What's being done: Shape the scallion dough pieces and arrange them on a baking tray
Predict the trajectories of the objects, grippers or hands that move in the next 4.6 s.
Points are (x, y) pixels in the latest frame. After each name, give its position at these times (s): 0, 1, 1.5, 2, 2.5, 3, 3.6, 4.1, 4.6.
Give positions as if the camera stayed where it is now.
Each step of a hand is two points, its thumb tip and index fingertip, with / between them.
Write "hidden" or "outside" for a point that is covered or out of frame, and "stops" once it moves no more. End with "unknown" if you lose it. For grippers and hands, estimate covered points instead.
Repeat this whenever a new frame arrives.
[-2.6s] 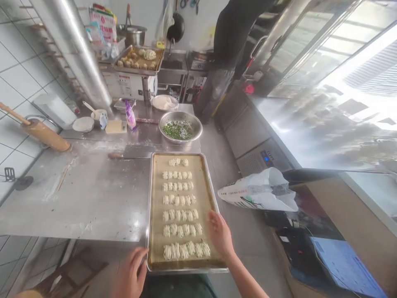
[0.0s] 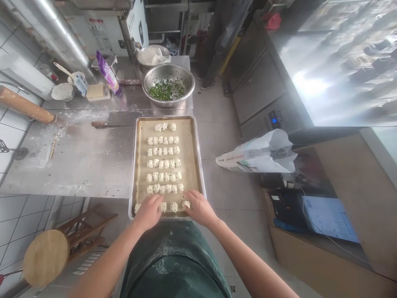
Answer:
scallion dough piece: (150, 190) (150, 188) (140, 192) stops
scallion dough piece: (181, 188) (181, 189) (192, 191) (196, 189) stops
scallion dough piece: (174, 189) (174, 189) (174, 189) (176, 189) (180, 190) (182, 190) stops
scallion dough piece: (179, 175) (179, 175) (179, 175) (179, 175) (179, 175) (179, 175) (179, 175) (188, 175) (194, 176)
left hand: (159, 208)/(164, 197) (154, 193)/(158, 186) (140, 193)/(144, 190) (155, 193)/(160, 185) (155, 193)/(161, 186) (160, 194)/(165, 186) (148, 184)/(151, 178) (143, 178)/(148, 175) (155, 179)/(159, 172)
right hand: (186, 208)/(181, 194) (181, 194)/(178, 184) (194, 193)/(192, 190) (177, 194)/(174, 184) (177, 194)/(174, 184) (176, 195)/(174, 184) (184, 194)/(182, 183) (188, 178)/(184, 174) (174, 180)/(172, 171)

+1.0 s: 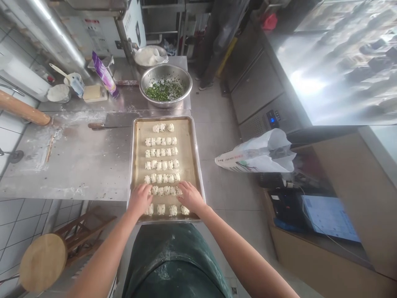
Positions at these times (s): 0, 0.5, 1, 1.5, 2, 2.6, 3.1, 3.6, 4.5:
scallion dough piece: (148, 190) (138, 194) stops
scallion dough piece: (180, 190) (191, 192) (195, 191) stops
scallion dough piece: (173, 190) (173, 190) (174, 191) (178, 191) (180, 192) stops
scallion dough piece: (177, 177) (177, 177) (177, 177) (177, 177) (177, 177) (177, 177) (186, 176) (193, 178) (193, 178)
left hand: (152, 195)/(156, 188) (137, 195)/(141, 192) (153, 195)/(158, 187) (153, 195)/(159, 188) (158, 196)/(163, 188) (146, 187)/(148, 179) (141, 180)/(146, 177) (153, 181)/(157, 173) (160, 181)/(164, 175)
right hand: (179, 196)/(176, 186) (193, 195)/(191, 191) (175, 196)/(173, 185) (175, 196)/(172, 186) (175, 197)/(172, 186) (182, 196)/(180, 184) (187, 179)/(183, 175) (173, 182)/(170, 172) (172, 183)/(168, 175)

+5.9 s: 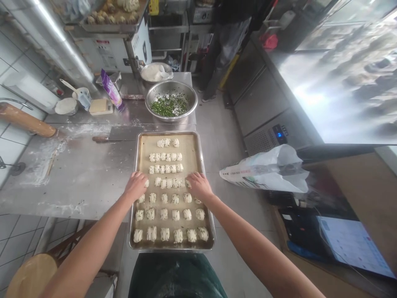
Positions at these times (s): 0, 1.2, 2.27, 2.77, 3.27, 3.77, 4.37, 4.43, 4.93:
scallion dough piece: (189, 183) (197, 184) stops
scallion dough piece: (152, 170) (152, 170) (147, 168) stops
scallion dough piece: (180, 167) (180, 167) (187, 168) (195, 167) stops
scallion dough piece: hidden (174, 168) (174, 168) (175, 168) (178, 168) (181, 169) (185, 170) stops
left hand: (145, 185)/(150, 183) (162, 186)/(167, 181) (148, 172)/(151, 169) (156, 172)/(160, 164) (157, 172)/(163, 164) (163, 172)/(166, 165) (172, 173)/(176, 165) (174, 172)/(178, 166) (157, 161)/(160, 152)
right hand: (190, 186)/(185, 180) (170, 189)/(167, 179) (188, 172)/(185, 166) (175, 173)/(174, 163) (173, 174)/(171, 164) (175, 173)/(172, 162) (185, 174)/(182, 165) (185, 174)/(182, 163) (178, 161)/(176, 151)

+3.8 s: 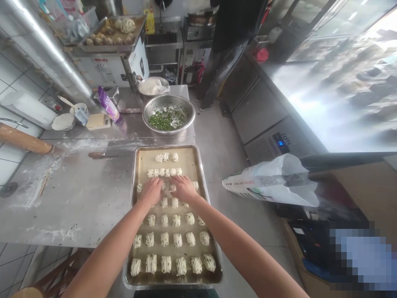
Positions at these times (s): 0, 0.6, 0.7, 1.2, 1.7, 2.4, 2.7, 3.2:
scallion dough piece: (151, 173) (151, 173) (151, 173) (151, 173) (143, 173) stops
scallion dough piece: (179, 171) (179, 171) (179, 171) (180, 173) (183, 172) (194, 170) stops
left hand: (161, 190)/(164, 183) (170, 191)/(175, 183) (172, 191)/(176, 184) (154, 178)/(158, 168) (148, 177)/(152, 171) (156, 176)/(160, 169) (151, 176)/(156, 170) (161, 176)/(165, 170)
right hand: (173, 192)/(171, 179) (184, 192)/(181, 181) (184, 192)/(181, 180) (176, 178)/(174, 167) (181, 175)/(181, 170) (173, 176)/(171, 168) (181, 176)/(178, 166) (173, 177)/(170, 169)

